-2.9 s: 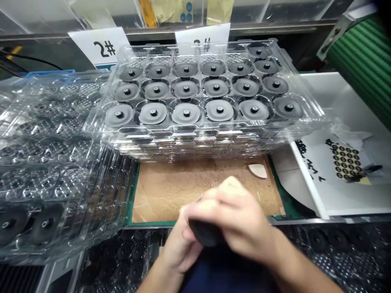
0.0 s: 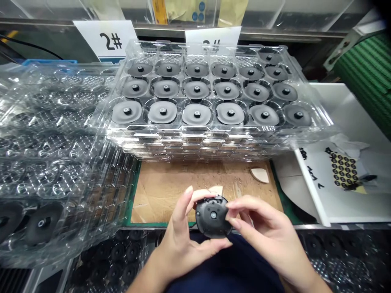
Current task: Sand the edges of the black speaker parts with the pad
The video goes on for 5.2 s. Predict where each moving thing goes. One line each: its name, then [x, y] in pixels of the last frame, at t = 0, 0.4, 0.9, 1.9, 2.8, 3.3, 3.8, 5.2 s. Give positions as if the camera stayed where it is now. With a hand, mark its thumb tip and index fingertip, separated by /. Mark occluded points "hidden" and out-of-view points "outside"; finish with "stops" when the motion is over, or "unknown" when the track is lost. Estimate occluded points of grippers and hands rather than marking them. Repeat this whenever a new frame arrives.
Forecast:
black oval speaker part: [213, 216] [223, 242] [250, 272] [366, 279] [368, 278] hidden hidden hidden
white triangular sanding pad: [216, 191] [216, 191] [216, 191] [216, 191] [216, 191] [216, 191] [216, 191] [223, 183]
black oval speaker part: hidden outside outside outside outside outside [283, 237] [211, 211]
left hand: [219, 239]/[189, 190] [232, 277]/[204, 189] outside/[235, 208] unknown
right hand: [231, 220]/[227, 212] [234, 251]/[225, 236] [261, 292]/[246, 272] [374, 269]/[363, 264] unknown

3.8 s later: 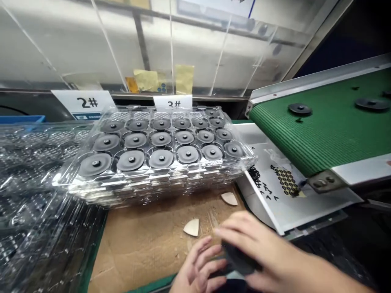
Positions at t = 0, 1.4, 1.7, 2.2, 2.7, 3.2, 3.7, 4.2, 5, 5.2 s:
white triangular sanding pad: [192, 227] [187, 216] [194, 225] [200, 258] [197, 235] [197, 229] [192, 256] [175, 232] [205, 261] [207, 286]
black oval speaker part: [240, 256] [177, 248] [181, 254] [176, 257] [174, 246] [174, 246] [171, 249] [171, 254] outside outside
right hand: [243, 257]/[215, 227] [195, 236]/[180, 236] [202, 244]/[186, 244] [203, 255]/[188, 251] [200, 255]/[185, 249] [198, 260]/[185, 251] [195, 257]/[182, 248] [180, 253]/[165, 247] [218, 268]/[205, 290] [229, 281]/outside

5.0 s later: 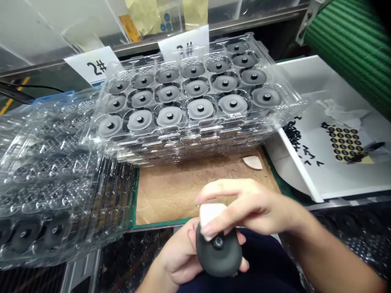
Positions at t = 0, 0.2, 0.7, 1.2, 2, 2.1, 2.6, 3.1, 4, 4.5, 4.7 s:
white triangular sanding pad: [212, 216] [212, 238] [227, 217] [217, 194] [199, 179] [209, 188] [219, 200] [185, 196] [213, 202] [199, 212] [200, 213]
black oval speaker part: [219, 246] [229, 272] [224, 251] [203, 222] [194, 199] [188, 200] [176, 189] [186, 198] [196, 200] [191, 199] [190, 199]
left hand: [214, 230]/[236, 232] [223, 244]/[249, 248] [212, 245]/[243, 234] [200, 226]/[219, 209] [192, 202]/[193, 178] [188, 202]/[187, 179] [167, 201]/[170, 177] [182, 201]/[181, 180] [195, 207]/[188, 181] [194, 203]/[182, 178] [196, 207]/[180, 180]
right hand: [226, 225]/[210, 239] [237, 238]/[216, 256] [234, 224]/[212, 233] [223, 204]/[201, 209] [211, 193]/[194, 190] [211, 192]/[195, 190] [218, 196]/[214, 204] [201, 196]/[188, 189] [219, 205]/[207, 203] [207, 211]/[194, 212] [201, 213]/[188, 216]

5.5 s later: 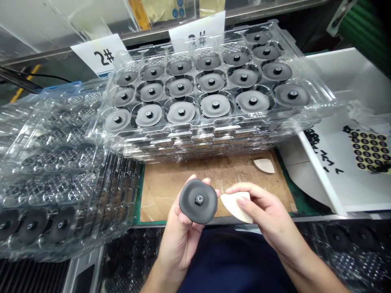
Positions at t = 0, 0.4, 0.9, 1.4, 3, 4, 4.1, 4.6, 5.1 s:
white triangular sanding pad: [237, 205] [241, 193] [207, 201] [232, 188] hidden [197, 194] [200, 208] [226, 199] [215, 204]
black oval speaker part: [199, 201] [202, 203] [210, 206] [204, 197] [221, 233] [207, 205] [205, 199] [211, 208] [212, 231]
left hand: [187, 212]/[193, 179] [197, 209]/[197, 181] [207, 209]/[204, 185] [196, 204]/[200, 180] [214, 224]/[220, 204] [199, 203]/[205, 182] [204, 202]/[204, 182] [204, 221]/[206, 186] [204, 232]/[214, 196]
right hand: [235, 198]/[226, 195] [244, 191]/[239, 181] [231, 201]/[214, 198] [228, 184]/[222, 184] [223, 224]/[201, 230] [219, 194]/[205, 183] [209, 203]/[194, 199] [232, 202]/[216, 197] [209, 209]/[191, 209]

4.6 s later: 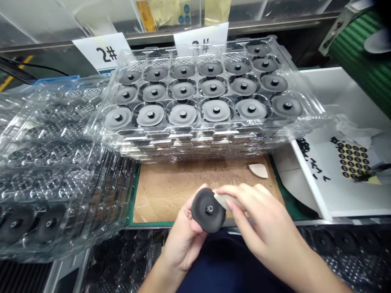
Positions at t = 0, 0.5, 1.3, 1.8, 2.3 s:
white triangular sanding pad: [223, 201] [212, 206] [193, 215] [214, 214] hidden
black oval speaker part: [208, 210] [208, 232] [197, 204] [197, 211] [194, 231]
left hand: [202, 222]/[204, 188] [202, 233]/[211, 199] [194, 209]/[195, 186] [188, 227]/[197, 187] [180, 229]/[206, 204]
right hand: [228, 205]/[213, 200] [207, 210]/[189, 210] [202, 214]/[187, 208] [220, 214]/[204, 209] [195, 206]/[178, 212]

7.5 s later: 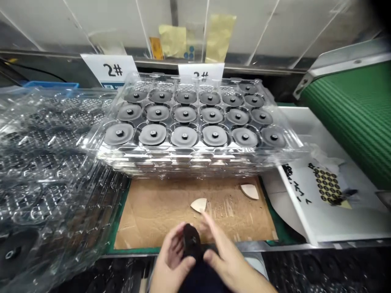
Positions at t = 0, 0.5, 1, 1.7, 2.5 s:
white triangular sanding pad: [199, 205] [200, 205] [214, 202] [198, 211] [215, 224]
black oval speaker part: [192, 243] [178, 205] [187, 204] [195, 220] [207, 222]
left hand: [189, 252]/[183, 225] [166, 208]/[173, 193] [178, 206]/[186, 193] [198, 218]/[196, 202] [210, 225]/[207, 208]
right hand: [200, 251]/[201, 211] [200, 209]/[196, 204] [215, 199]/[209, 200] [207, 213]/[196, 206] [213, 223]/[200, 223]

